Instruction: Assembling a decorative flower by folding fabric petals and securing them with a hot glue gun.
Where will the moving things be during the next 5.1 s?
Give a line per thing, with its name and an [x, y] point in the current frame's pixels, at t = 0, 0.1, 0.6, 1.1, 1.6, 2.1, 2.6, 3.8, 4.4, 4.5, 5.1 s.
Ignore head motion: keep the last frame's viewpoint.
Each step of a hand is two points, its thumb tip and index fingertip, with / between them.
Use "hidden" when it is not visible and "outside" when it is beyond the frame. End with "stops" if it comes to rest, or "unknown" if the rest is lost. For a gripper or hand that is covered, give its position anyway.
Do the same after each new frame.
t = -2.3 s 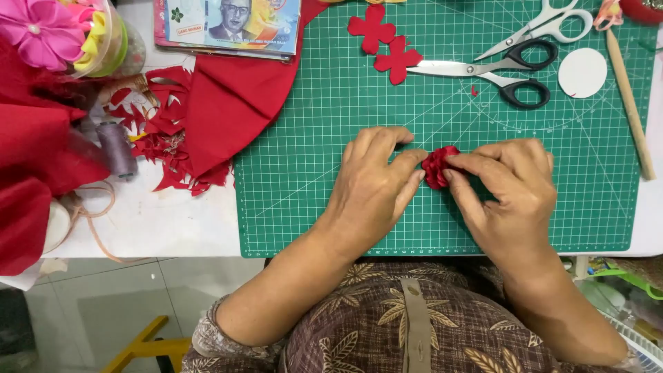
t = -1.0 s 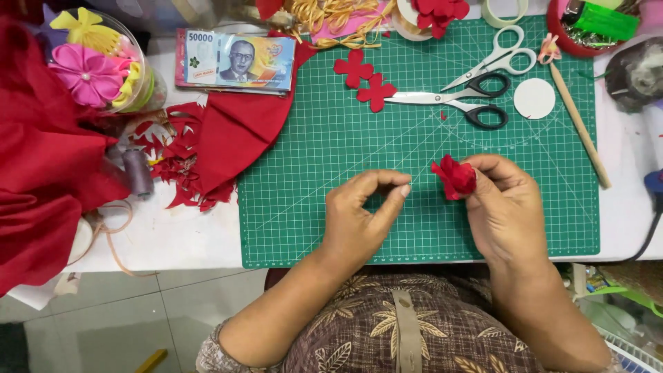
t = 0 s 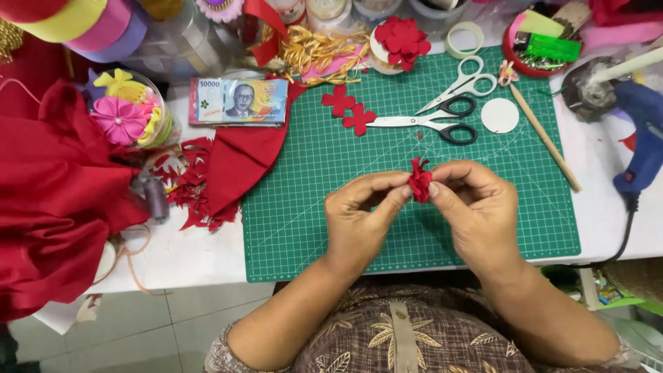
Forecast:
small red fabric flower: [420, 181] [423, 167] [425, 128] [408, 113] [406, 111] [407, 112] [409, 113] [399, 106] [402, 112] [401, 108] [409, 111]
left hand: [409, 185]/[407, 176] [415, 175]/[411, 164] [419, 134]/[420, 122] [408, 113]/[407, 87] [409, 113]/[402, 87] [412, 117]/[400, 85] [411, 118]/[397, 85] [410, 114]/[402, 86] [408, 115]/[392, 77] [403, 110]/[390, 79] [413, 117]/[399, 84]
right hand: [425, 182]/[428, 175] [427, 171]/[433, 162] [433, 129]/[435, 126] [454, 108]/[457, 100] [421, 117]/[435, 103] [427, 114]/[439, 100] [428, 113]/[435, 93] [459, 84]/[460, 99] [437, 99]/[424, 96] [444, 95]/[441, 91] [424, 114]/[424, 110]

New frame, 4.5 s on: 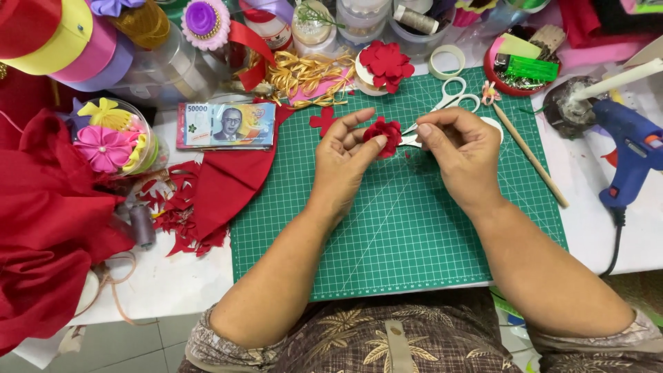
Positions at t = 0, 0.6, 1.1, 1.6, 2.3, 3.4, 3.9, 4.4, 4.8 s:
small red fabric flower: [383, 137] [390, 139] [391, 140] [394, 139] [399, 144] stops
left hand: [385, 139]/[371, 110] [394, 145]/[381, 115] [393, 147]/[377, 113] [409, 158]/[390, 148] [391, 146]/[390, 147] [390, 142]/[392, 145] [392, 148]/[391, 145] stops
right hand: [421, 124]/[418, 120] [405, 141]/[404, 138] [409, 139]/[403, 142] [410, 138]/[402, 141] [410, 141]/[403, 146] [410, 139]/[401, 146] [400, 144]/[405, 143] [405, 145]/[404, 148] [398, 147]/[400, 147]

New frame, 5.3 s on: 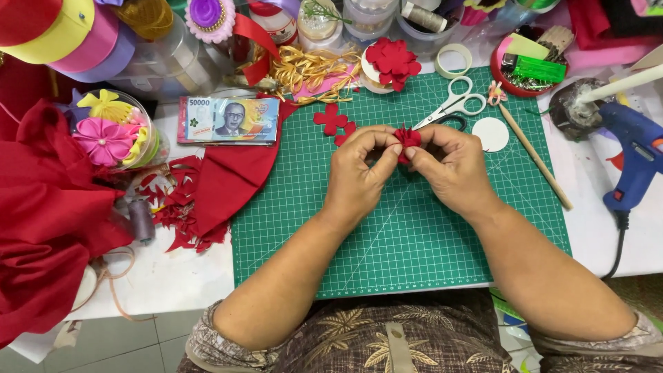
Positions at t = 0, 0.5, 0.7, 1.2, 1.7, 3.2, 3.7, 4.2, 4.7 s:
left hand: [396, 147]/[397, 147] [398, 147]/[399, 150] [399, 147]/[400, 152] [401, 146]/[402, 148] [394, 134]/[396, 114] [400, 145]/[387, 112] [399, 146]/[382, 131] [397, 147]/[395, 143] [381, 132]/[382, 115]
right hand: [404, 149]/[403, 149] [407, 152]/[405, 151] [408, 153]/[405, 150] [411, 149]/[407, 146] [411, 141]/[411, 142] [411, 142]/[410, 146] [408, 143]/[409, 140] [414, 141]/[409, 144] [421, 138]/[417, 140]

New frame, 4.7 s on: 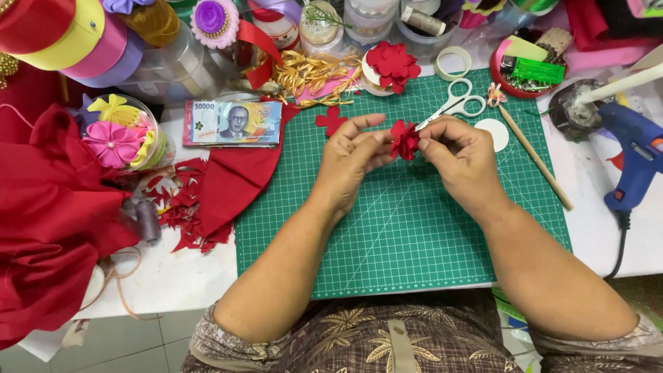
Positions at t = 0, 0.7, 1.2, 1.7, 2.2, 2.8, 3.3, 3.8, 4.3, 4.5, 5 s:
small red fabric flower: [404, 140] [400, 142] [413, 146] [416, 149] [417, 149] [399, 148] [386, 137] [385, 134] [392, 135] stops
left hand: [381, 135]/[382, 118] [394, 141]/[393, 130] [404, 149]/[398, 139] [409, 157]/[411, 151] [410, 155]/[415, 148] [380, 130]/[399, 122] [388, 142]/[387, 114] [384, 137]/[387, 107] [388, 139]/[389, 106] [388, 139]/[389, 106] [399, 147]/[387, 105]
right hand: [420, 140]/[416, 143] [410, 147]/[411, 135] [415, 148]/[418, 136] [413, 151]/[418, 144] [413, 147]/[418, 140] [407, 145]/[405, 142] [431, 127]/[429, 136] [428, 127]/[426, 132] [406, 144]/[413, 131] [411, 138]/[410, 137] [418, 135]/[416, 130]

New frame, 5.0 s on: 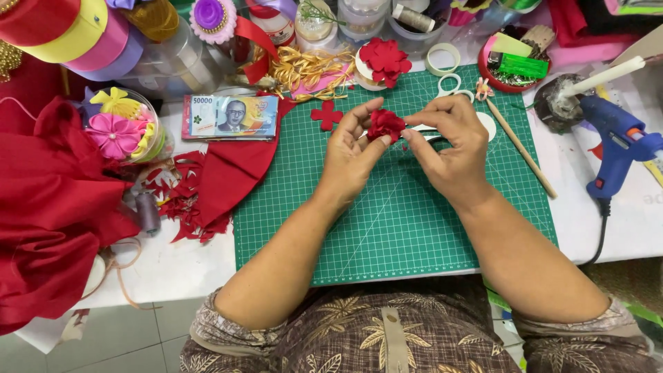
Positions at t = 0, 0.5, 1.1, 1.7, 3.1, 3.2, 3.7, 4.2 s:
small red fabric flower: [386, 126] [390, 128] [388, 129] [388, 130] [395, 133] [398, 129] [385, 133] [379, 165]
left hand: [391, 137]/[379, 96] [395, 142]/[374, 95] [391, 140]/[368, 95] [372, 135]/[367, 100] [393, 135]/[370, 98] [392, 129]/[377, 100] [386, 126]/[383, 119] [357, 128]/[354, 127]
right hand: [408, 124]/[407, 118] [402, 128]/[403, 124] [399, 127]/[395, 126] [400, 128]/[399, 124] [399, 133]/[399, 129] [401, 129]/[404, 125] [406, 130]/[410, 116] [415, 143]/[414, 132]

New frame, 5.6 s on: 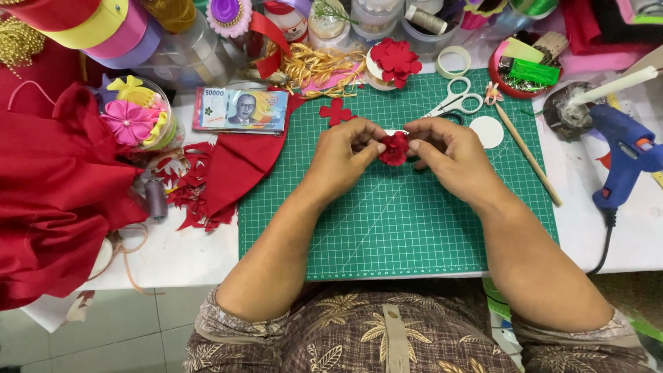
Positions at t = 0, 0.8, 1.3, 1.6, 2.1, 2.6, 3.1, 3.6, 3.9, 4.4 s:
small red fabric flower: [394, 149] [399, 145] [396, 135] [396, 137] [396, 137] [396, 134] [399, 138] stops
left hand: [382, 147]/[387, 136] [402, 148]/[388, 111] [395, 137]/[386, 103] [390, 132]/[386, 107] [396, 141]/[388, 106] [393, 135]/[387, 103] [399, 147]/[391, 104] [395, 144]/[393, 106] [394, 141]/[395, 105] [396, 144]/[396, 111]
right hand: [411, 144]/[403, 129] [414, 136]/[413, 117] [413, 143]/[415, 119] [412, 144]/[413, 121] [413, 142]/[415, 118] [421, 135]/[419, 115] [419, 137]/[420, 116] [424, 134]/[423, 115] [422, 137]/[421, 117] [427, 133]/[420, 118]

